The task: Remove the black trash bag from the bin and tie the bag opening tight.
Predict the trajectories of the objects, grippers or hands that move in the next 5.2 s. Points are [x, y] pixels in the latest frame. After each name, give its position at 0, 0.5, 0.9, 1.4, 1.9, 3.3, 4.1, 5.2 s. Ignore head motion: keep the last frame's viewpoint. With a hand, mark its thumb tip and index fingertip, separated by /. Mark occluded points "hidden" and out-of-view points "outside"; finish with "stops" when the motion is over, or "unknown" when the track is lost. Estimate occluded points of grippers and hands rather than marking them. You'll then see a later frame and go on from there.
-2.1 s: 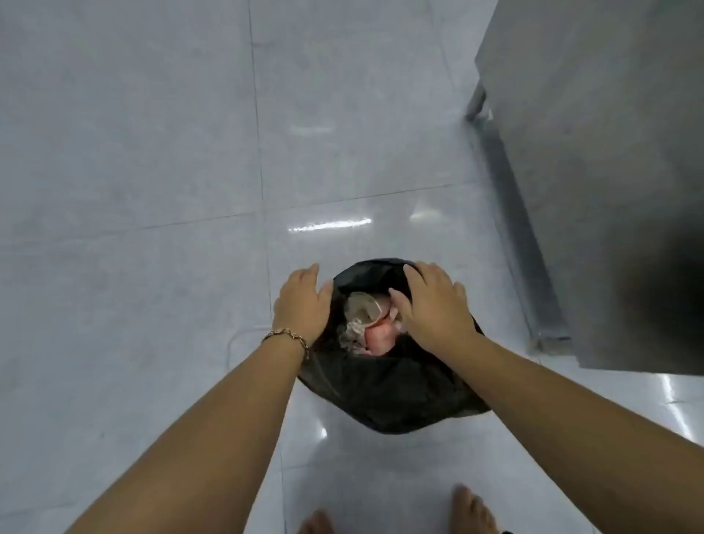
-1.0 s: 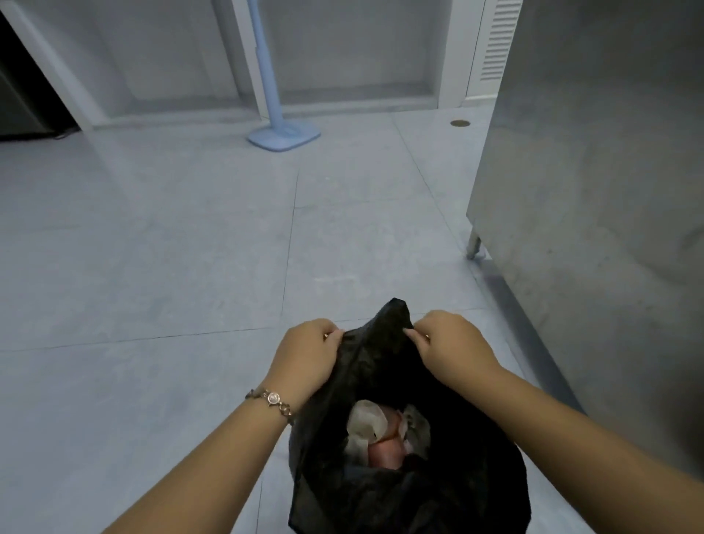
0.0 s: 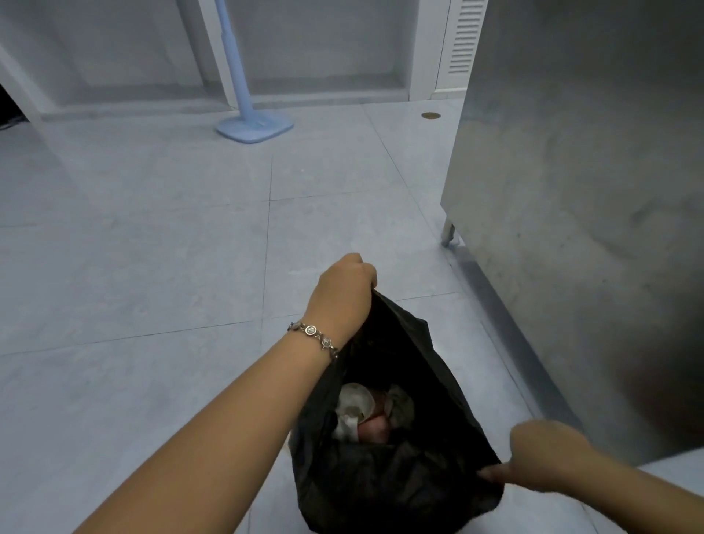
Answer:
black trash bag: [391, 451] [398, 409] [367, 423] [350, 423] [368, 440] [383, 429] [386, 422] hidden
left hand: [352, 283]/[369, 283] [371, 302]/[389, 296] [355, 311]/[379, 289] [337, 492]/[307, 410] [326, 352]/[326, 309] [429, 385]/[401, 272] [393, 342]/[393, 301] [273, 434]/[280, 425]
right hand: [469, 466]/[527, 467] [441, 349]/[481, 368] [370, 323]/[383, 320] [368, 306]/[355, 289] [351, 345]/[326, 320] [365, 361]/[351, 346] [376, 423]/[394, 290] unknown

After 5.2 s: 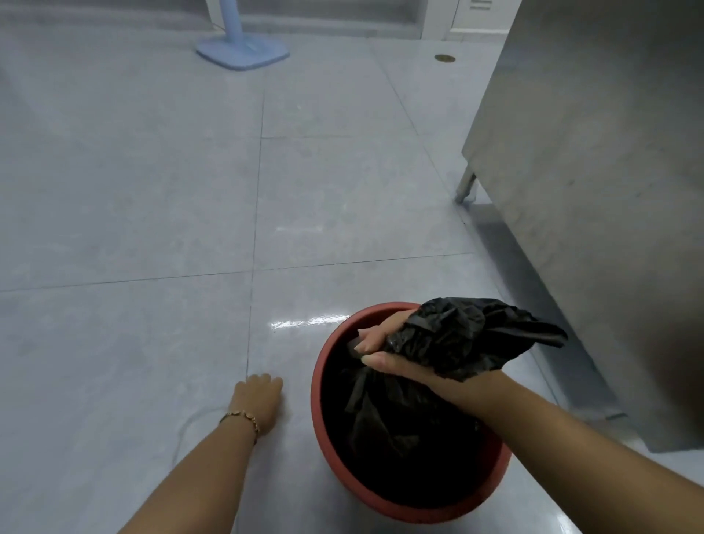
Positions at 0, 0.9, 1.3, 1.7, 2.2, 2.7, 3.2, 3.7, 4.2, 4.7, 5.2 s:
black trash bag: hidden [434, 403] [443, 394] [464, 391] [482, 426] stops
translucent white tie strip: [198, 415] hidden hidden hidden hidden [479, 380] [468, 370] [425, 422] [429, 370] [422, 354] [426, 356]
left hand: [266, 397]/[274, 387] [382, 275]/[390, 275] [391, 329]/[386, 255] [446, 310]/[418, 270] [335, 279]/[340, 295] [412, 422]/[426, 445] [442, 366]/[443, 367] [458, 364]/[448, 362] [443, 388]/[441, 366] [418, 370]/[427, 360] [429, 369]/[413, 384]

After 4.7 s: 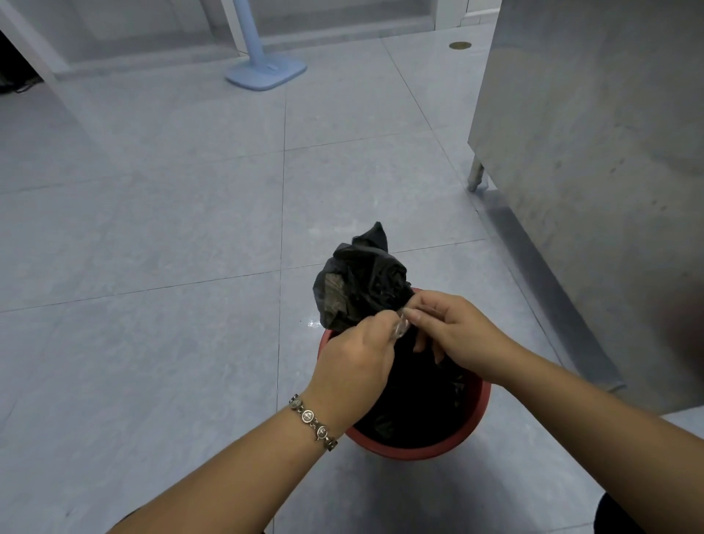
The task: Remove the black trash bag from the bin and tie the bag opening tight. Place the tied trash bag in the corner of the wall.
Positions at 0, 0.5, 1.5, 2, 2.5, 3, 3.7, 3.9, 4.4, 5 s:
black trash bag: [401, 358] [401, 358] [401, 358] [401, 358] [385, 350] [384, 258] hidden hidden hidden hidden
translucent white tie strip: [400, 326] [405, 328] [405, 341] [415, 325] [449, 342] [448, 312] hidden hidden hidden hidden
left hand: [391, 337]/[396, 328] [402, 336]/[389, 348] [353, 347]/[357, 349] [299, 329]/[302, 335] [403, 308]/[391, 265] [405, 244]/[397, 210] unknown
right hand: [404, 310]/[402, 323] [413, 320]/[407, 308] [443, 333]/[466, 340] [488, 317]/[511, 323] [378, 339]/[379, 274] [376, 270]/[376, 252] unknown

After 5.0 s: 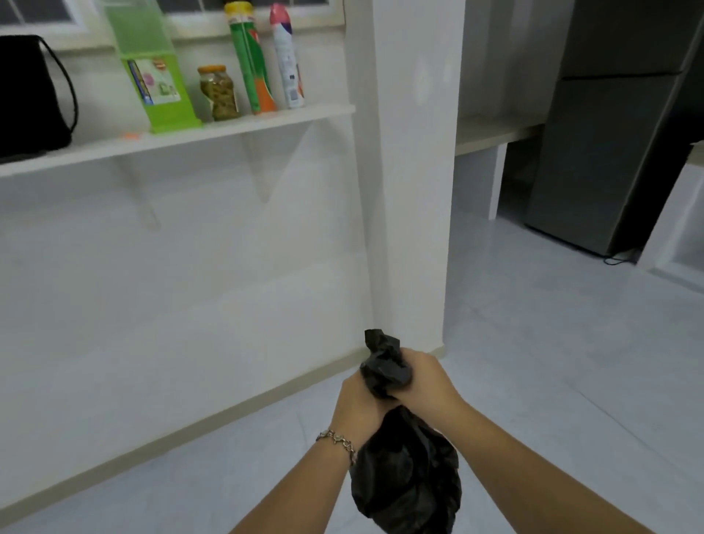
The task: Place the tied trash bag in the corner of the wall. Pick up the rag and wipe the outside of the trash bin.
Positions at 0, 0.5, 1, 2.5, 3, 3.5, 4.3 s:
black trash bag: [404, 457] [382, 357] [374, 358] hidden hidden hidden hidden
left hand: [396, 387]/[392, 383] [371, 329]/[372, 329] [363, 346]/[366, 339] [441, 309]/[440, 284] outside unknown
right hand: [382, 372]/[385, 369] [365, 320]/[366, 323] [368, 338]/[367, 340] [462, 302]/[481, 296] outside unknown

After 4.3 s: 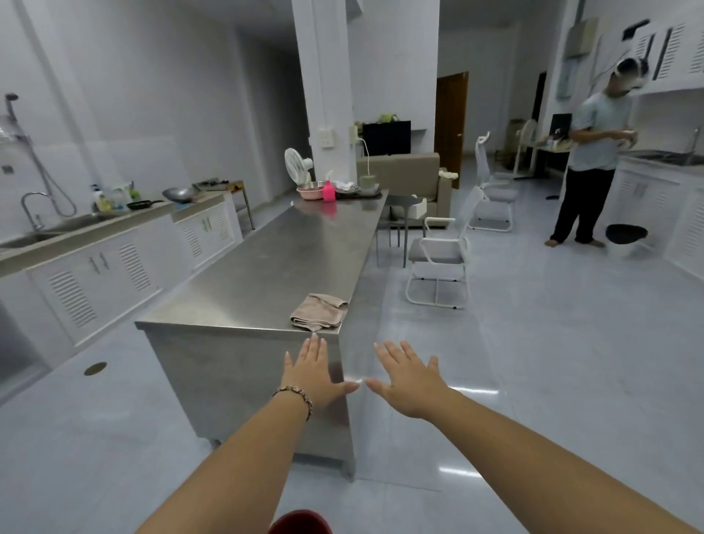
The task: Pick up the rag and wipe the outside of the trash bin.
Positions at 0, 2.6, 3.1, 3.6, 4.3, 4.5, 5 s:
red plastic trash bin: [299, 524] [299, 524] [299, 524] outside outside [314, 532] [316, 528]
beige rag: [319, 312] [330, 380] [336, 422] [322, 463] [297, 511] [298, 527] [294, 533]
left hand: [359, 380]/[320, 334] [364, 364]/[347, 366] [312, 451]/[309, 455] [334, 523]/outside outside outside outside

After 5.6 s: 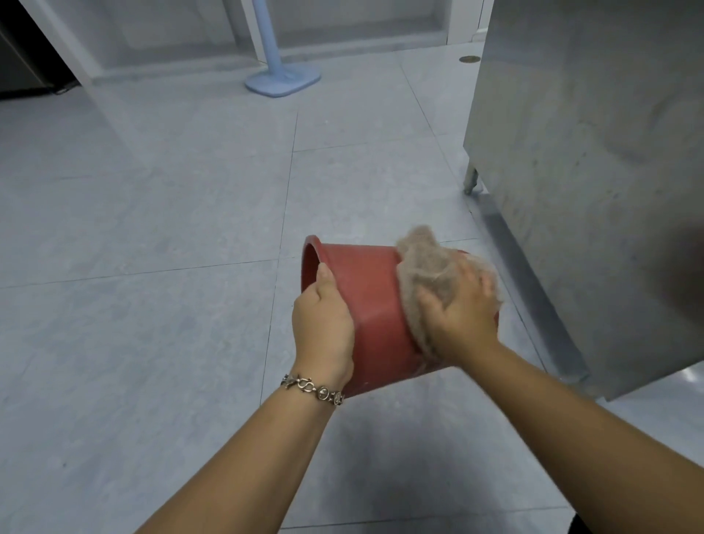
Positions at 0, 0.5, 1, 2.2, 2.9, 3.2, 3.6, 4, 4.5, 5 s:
red plastic trash bin: hidden hidden hidden [362, 337] [318, 332] [338, 333] [372, 323] [393, 318] hidden hidden
beige rag: [431, 281] [425, 277] [384, 278] [458, 285] [467, 296] [473, 306] [482, 312] [511, 300] [416, 281] [398, 267]
left hand: [321, 262]/[355, 306] [372, 270]/[389, 322] [316, 247]/[351, 274] [289, 265]/[308, 290] [361, 337]/[308, 213] [338, 310]/[333, 232] [333, 263]/[336, 261] [355, 316]/[364, 246] [344, 267]/[345, 232] [364, 273]/[365, 246]
right hand: [420, 281]/[438, 254] [420, 254]/[415, 253] [340, 339]/[320, 274] [458, 260]/[452, 283] [446, 273]/[441, 287] [457, 277]/[453, 289] [470, 284]/[465, 293] [501, 277]/[503, 280] [395, 301]/[399, 256] [369, 282]/[374, 237]

